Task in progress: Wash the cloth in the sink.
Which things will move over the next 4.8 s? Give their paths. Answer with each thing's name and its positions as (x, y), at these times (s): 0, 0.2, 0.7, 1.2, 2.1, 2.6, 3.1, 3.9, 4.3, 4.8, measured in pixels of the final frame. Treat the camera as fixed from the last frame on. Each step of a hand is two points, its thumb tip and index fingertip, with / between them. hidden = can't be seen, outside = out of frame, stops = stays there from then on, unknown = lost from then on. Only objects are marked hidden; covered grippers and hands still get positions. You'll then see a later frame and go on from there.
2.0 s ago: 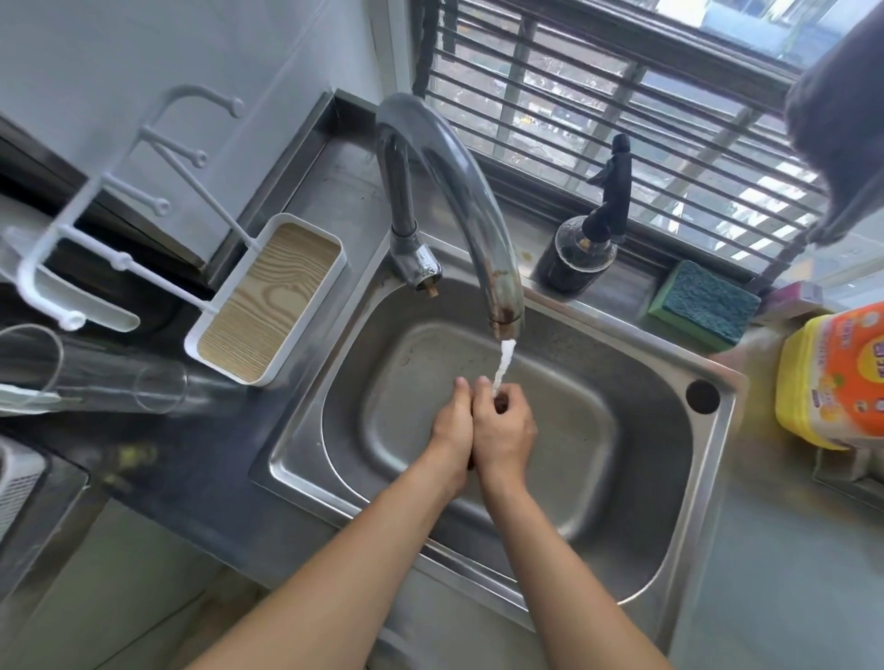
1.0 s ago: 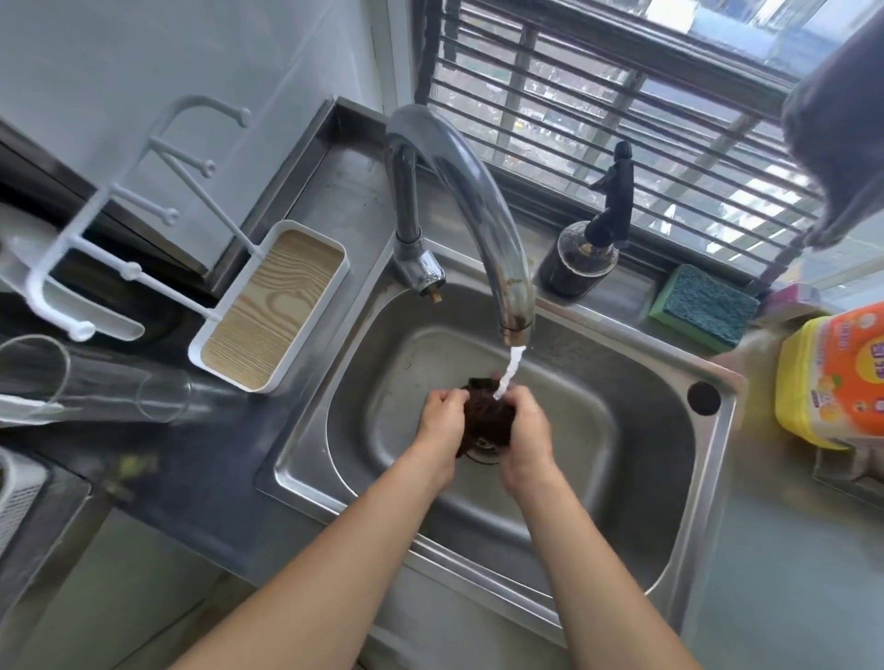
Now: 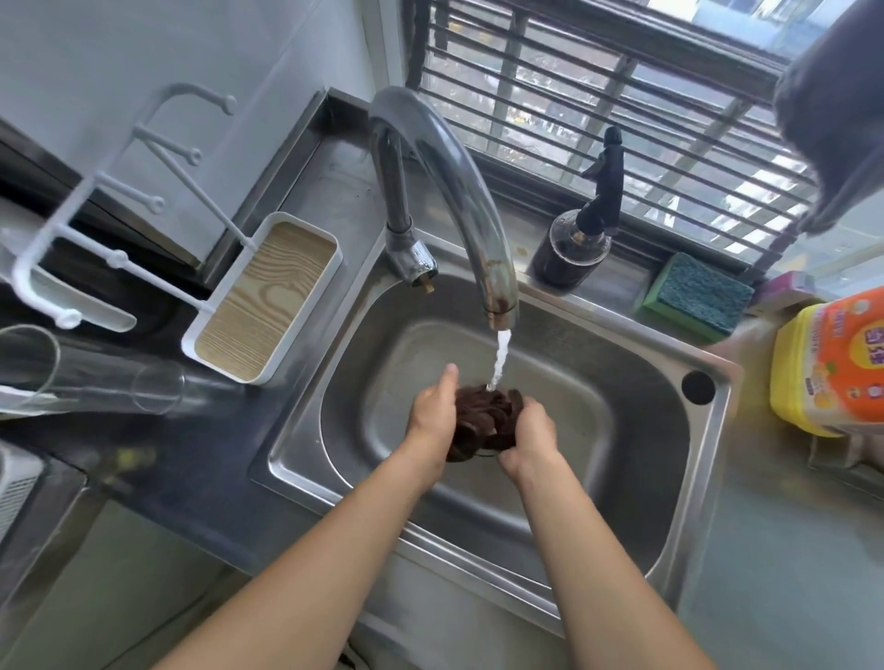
dark brown cloth: (483, 420) (481, 400) (475, 416) (484, 392) (472, 403) (477, 403) (475, 423) (468, 414) (465, 406) (462, 402)
left hand: (455, 371)/(477, 398) (453, 369)/(492, 399) (449, 361)/(487, 393) (468, 414)/(468, 387) (448, 366)/(488, 404) (449, 359)/(482, 403) (447, 379)/(441, 352) (432, 264)/(433, 282) (430, 260)/(440, 274) (412, 243)/(447, 288)
right hand: (507, 397)/(489, 394) (460, 381)/(458, 398) (462, 371)/(453, 401) (500, 381)/(506, 357) (490, 362)/(479, 393) (479, 373)/(466, 407) (472, 363)/(463, 397) (481, 378)/(474, 391) (474, 367)/(469, 380) (470, 363)/(468, 377)

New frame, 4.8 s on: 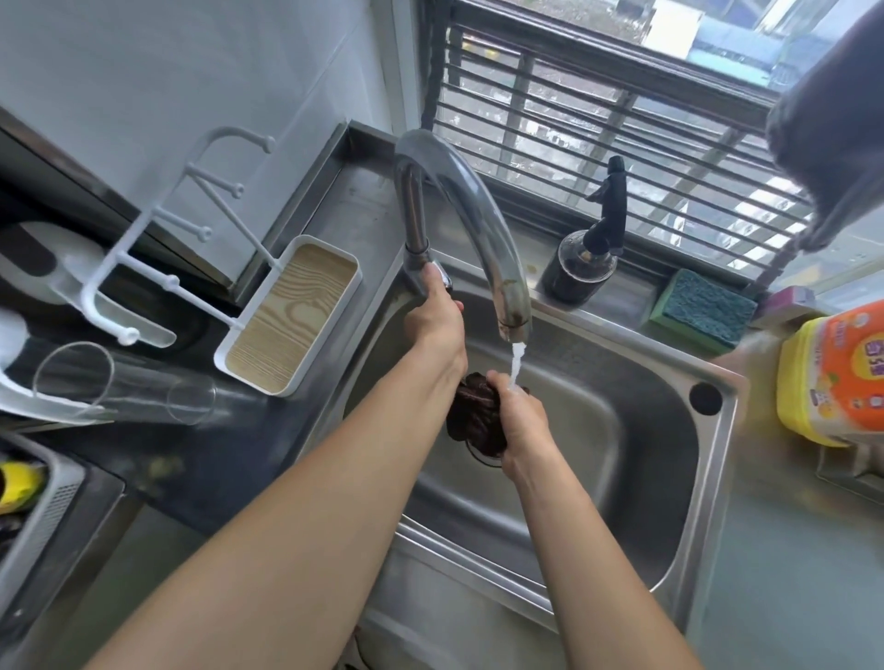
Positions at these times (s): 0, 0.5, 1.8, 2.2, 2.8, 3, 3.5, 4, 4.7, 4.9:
dark brown cloth: (477, 413) (486, 413) (494, 407) (494, 412) (479, 413) (476, 429) (481, 449) (477, 448) (481, 448) (474, 457)
left hand: (428, 263)/(461, 305) (430, 278)/(469, 317) (501, 411)/(485, 414) (477, 434)/(484, 425) (489, 452)/(482, 444) (467, 430)/(455, 420) (468, 413)/(472, 410) (467, 470)/(465, 472) (460, 423)/(485, 416) (461, 422)/(471, 426)
right hand: (484, 376)/(482, 389) (484, 375)/(481, 384) (534, 420)/(530, 395) (488, 429)/(486, 361) (482, 428)/(491, 400) (512, 434)/(495, 415) (445, 467)/(455, 474) (482, 436)/(483, 436) (482, 410)/(456, 442) (448, 471)/(439, 486)

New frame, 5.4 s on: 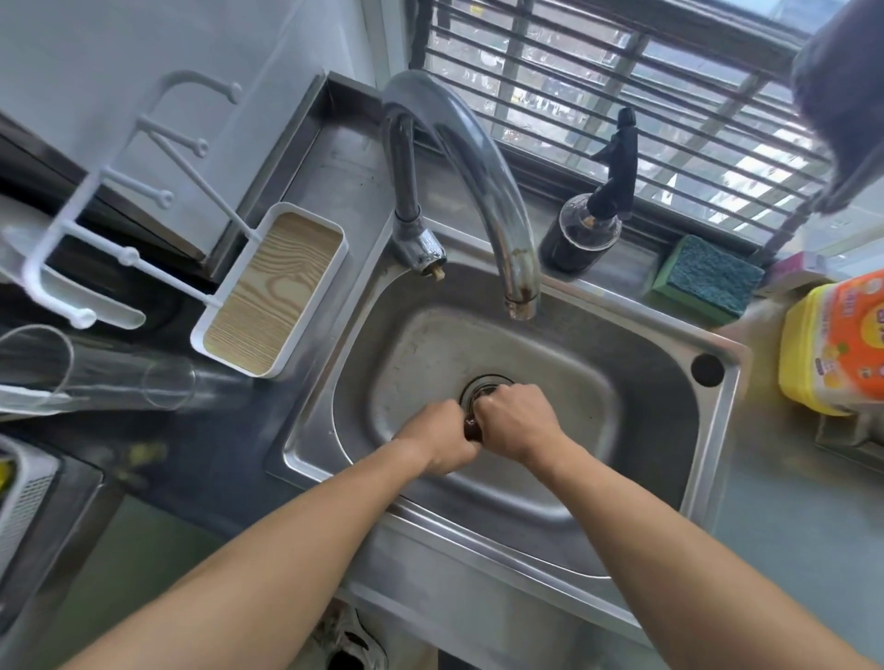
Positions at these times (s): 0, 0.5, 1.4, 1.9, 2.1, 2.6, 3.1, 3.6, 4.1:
dark brown cloth: (472, 426) (475, 437) (467, 419) (475, 420) (464, 418) (468, 398) (475, 404) (471, 428) (487, 402)
left hand: (473, 441)/(456, 446) (501, 442)/(484, 447) (448, 402)/(456, 399) (467, 436)/(459, 437) (444, 433)/(442, 402) (456, 435)/(430, 393) (474, 401)/(460, 393) (486, 341)/(489, 416) (420, 351)/(425, 360)
right hand: (485, 412)/(490, 414) (496, 420)/(507, 419) (453, 451)/(467, 442) (481, 411)/(484, 405) (466, 445)/(482, 411) (492, 380)/(505, 372) (500, 360)/(485, 384) (505, 400)/(506, 386) (547, 364)/(556, 368)

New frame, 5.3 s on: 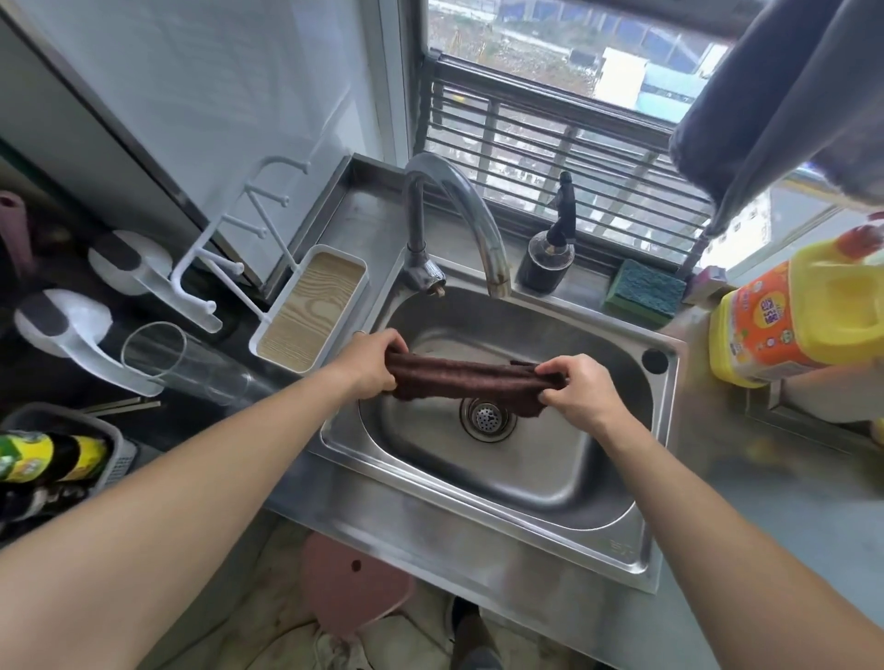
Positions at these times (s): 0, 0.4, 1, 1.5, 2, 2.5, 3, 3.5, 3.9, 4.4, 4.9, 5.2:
dark brown cloth: (467, 381) (470, 375) (469, 378) (463, 374) (439, 374) (428, 366) (437, 378) (467, 359) (466, 356) (460, 418) (454, 431) (467, 364)
left hand: (392, 383)/(407, 355) (392, 354)/(397, 358) (473, 366)/(471, 355) (448, 359)/(462, 354) (427, 349)/(443, 336) (416, 342)/(427, 321) (425, 350)/(440, 347) (421, 345)/(433, 341) (425, 329)/(423, 313) (447, 363)/(409, 338) (427, 433)/(430, 419) (447, 361)/(438, 360)
right hand: (541, 399)/(537, 375) (542, 370)/(549, 370) (479, 368)/(468, 345) (502, 388)/(491, 366) (480, 386)/(474, 368) (474, 389)/(463, 367) (480, 395)/(471, 386) (507, 358)/(509, 351) (522, 337)/(517, 329) (493, 373)/(498, 373) (468, 433)/(469, 430) (492, 360)/(493, 364)

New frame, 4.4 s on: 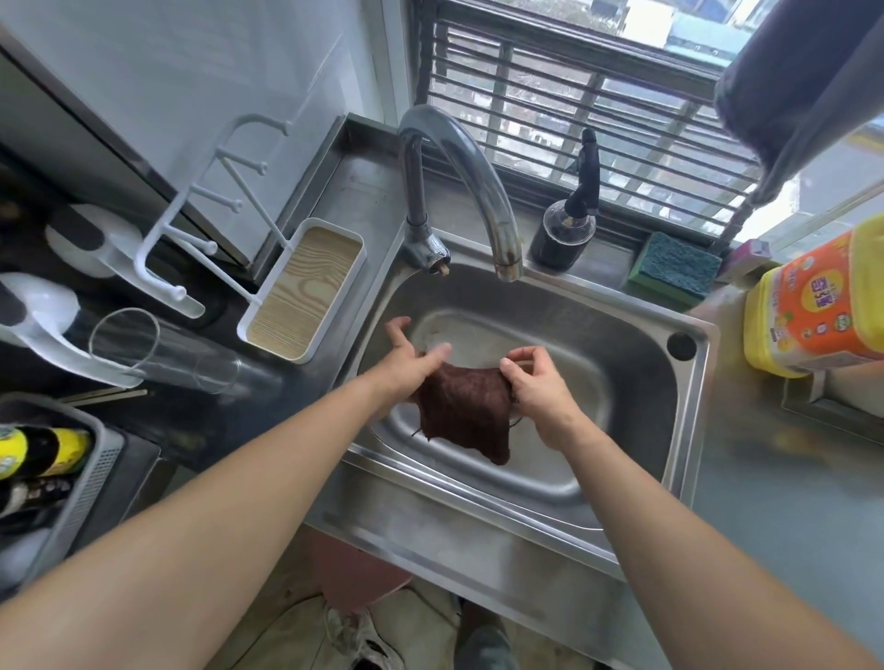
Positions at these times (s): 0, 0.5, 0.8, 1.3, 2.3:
dark brown cloth: (466, 407) (458, 421) (473, 350) (494, 314) (493, 212)
left hand: (452, 349)/(411, 321) (430, 423)/(433, 409) (451, 347)/(441, 344) (469, 317)/(455, 292) (465, 275)/(474, 211)
right hand: (502, 360)/(507, 359) (473, 424)/(475, 420) (501, 346)/(501, 349) (520, 323)/(530, 303) (511, 289)/(498, 217)

